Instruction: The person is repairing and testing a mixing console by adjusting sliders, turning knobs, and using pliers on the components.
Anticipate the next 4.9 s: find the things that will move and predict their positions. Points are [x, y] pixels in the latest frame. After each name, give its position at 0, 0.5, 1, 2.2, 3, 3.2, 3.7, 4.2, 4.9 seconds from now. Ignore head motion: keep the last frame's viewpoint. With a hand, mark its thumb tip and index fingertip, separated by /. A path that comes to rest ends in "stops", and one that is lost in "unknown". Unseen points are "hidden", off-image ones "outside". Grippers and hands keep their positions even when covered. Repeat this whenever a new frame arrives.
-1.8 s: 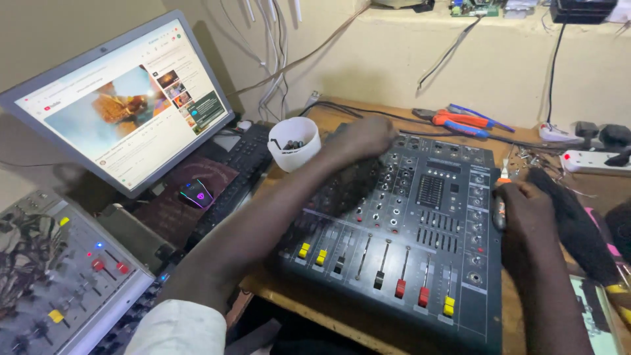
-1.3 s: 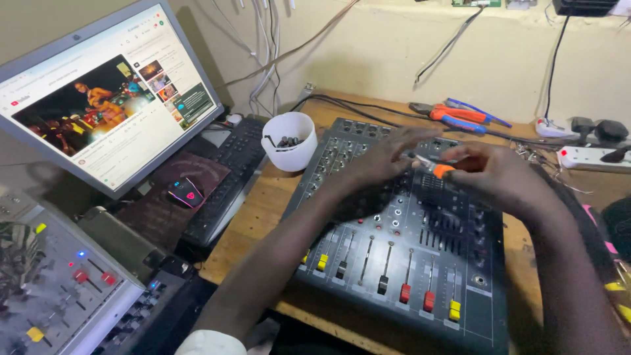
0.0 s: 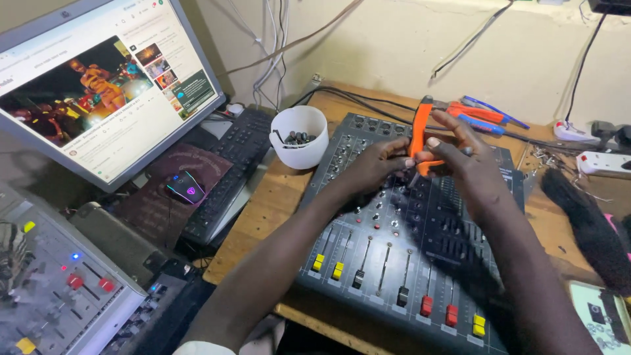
orange-handled pliers: [421, 149] [415, 145] [416, 146] [412, 146] [423, 153] [441, 144] [507, 182] [504, 194] [504, 194]
left hand: [417, 161]/[423, 146] [411, 164]/[424, 146] [410, 164]/[423, 144] [408, 163]/[416, 150] [412, 177]/[419, 153] [407, 173]/[414, 154] [406, 178]/[405, 177] [413, 178]/[409, 177] [410, 178]/[403, 176]
right hand: [431, 142]/[435, 114] [415, 138]/[432, 107] [425, 135]/[445, 114] [419, 135]/[423, 106] [435, 146]/[415, 132] [456, 125]/[443, 98] [519, 134]/[511, 137] [493, 146]/[490, 146] [416, 160]/[409, 152]

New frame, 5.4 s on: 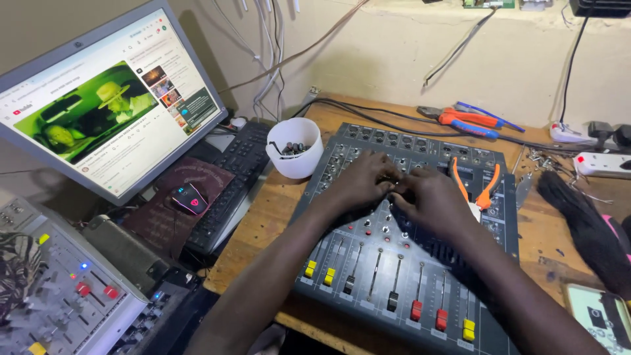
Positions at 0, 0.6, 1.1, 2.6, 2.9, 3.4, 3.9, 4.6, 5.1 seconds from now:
left hand: [392, 187]/[394, 181] [397, 185]/[389, 179] [397, 179]/[400, 172] [395, 208]/[383, 192] stops
right hand: [393, 198]/[400, 193] [395, 197]/[402, 193] [395, 199]/[402, 196] [391, 189]/[401, 183] [400, 189]/[403, 182] [394, 191]/[400, 180] [398, 191]/[402, 181] [397, 191]/[394, 182] [395, 188]/[395, 179]

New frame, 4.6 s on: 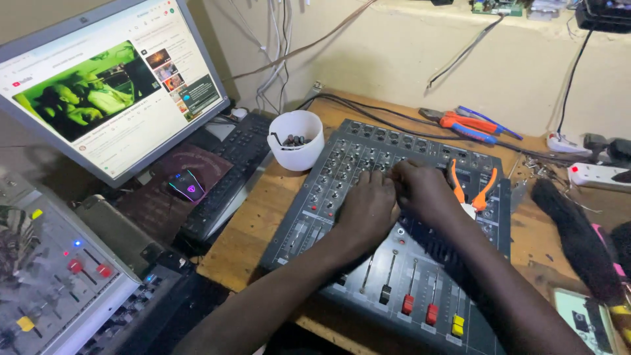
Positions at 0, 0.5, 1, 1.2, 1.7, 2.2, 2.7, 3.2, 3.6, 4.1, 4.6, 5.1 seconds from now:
right hand: [396, 189]/[394, 179] [395, 186]/[395, 177] [397, 189]/[399, 178] [396, 189]/[397, 177] [398, 187]/[398, 179] [408, 189]/[404, 178] [393, 192]/[394, 175] [398, 186]/[397, 176] [400, 185]/[403, 173] stops

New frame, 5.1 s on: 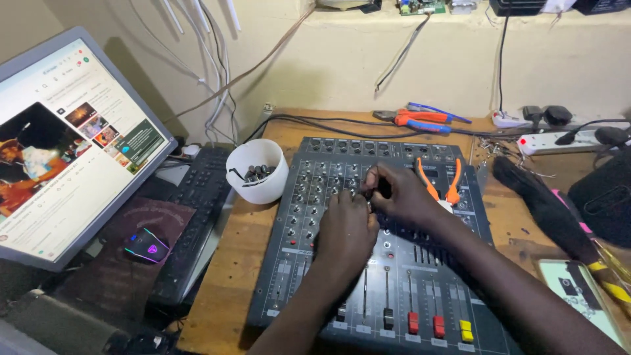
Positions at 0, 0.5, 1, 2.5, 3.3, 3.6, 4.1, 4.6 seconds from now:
left hand: [371, 219]/[360, 216] [372, 219]/[361, 218] [373, 220]/[363, 218] [376, 190]/[365, 179] [379, 190]/[376, 182] [379, 185]/[371, 181] [379, 188]/[373, 184] [377, 191]/[376, 188]
right hand: [369, 196]/[369, 186] [367, 200]/[373, 187] [369, 202]/[374, 192] [512, 223]/[515, 214] [402, 192]/[405, 176] stops

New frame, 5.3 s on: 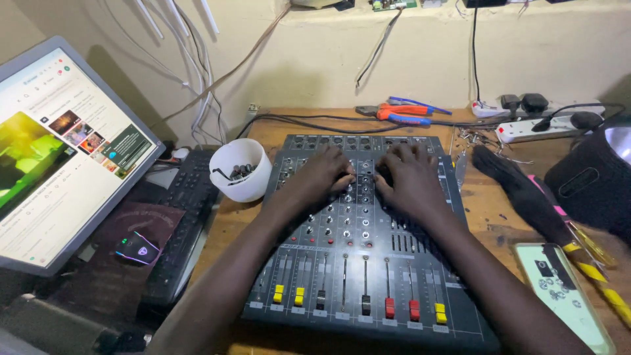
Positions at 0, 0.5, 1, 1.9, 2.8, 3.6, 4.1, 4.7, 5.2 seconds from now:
left hand: [356, 182]/[348, 175] [356, 182]/[346, 176] [355, 183]/[344, 179] [354, 181]/[348, 171] [340, 175]/[340, 179] [344, 180]/[344, 176] [353, 180]/[345, 175] [350, 181]/[343, 175] [348, 174]/[344, 174]
right hand: [376, 177]/[381, 167] [376, 177]/[381, 167] [377, 179]/[381, 167] [376, 179]/[380, 169] [379, 181]/[381, 169] [379, 181]/[381, 169] [378, 181]/[380, 169] [362, 187]/[362, 179] [358, 173]/[360, 172]

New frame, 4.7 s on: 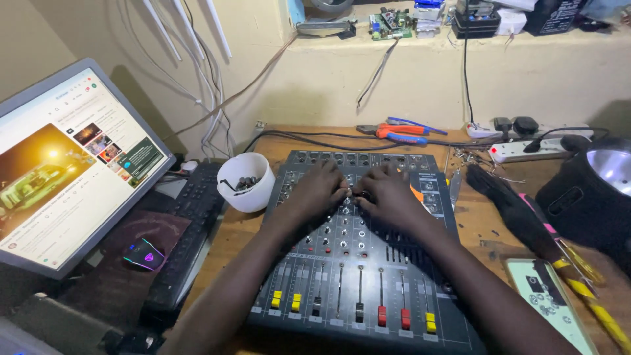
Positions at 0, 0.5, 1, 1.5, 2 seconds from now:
left hand: [348, 194]/[341, 188] [345, 187]/[342, 187] [351, 180]/[349, 179] [351, 179]/[349, 178] [355, 182]/[348, 173]
right hand: [359, 199]/[359, 192] [356, 186]/[358, 186] [502, 236]/[506, 239] [549, 299]/[550, 306] [483, 223]/[484, 216]

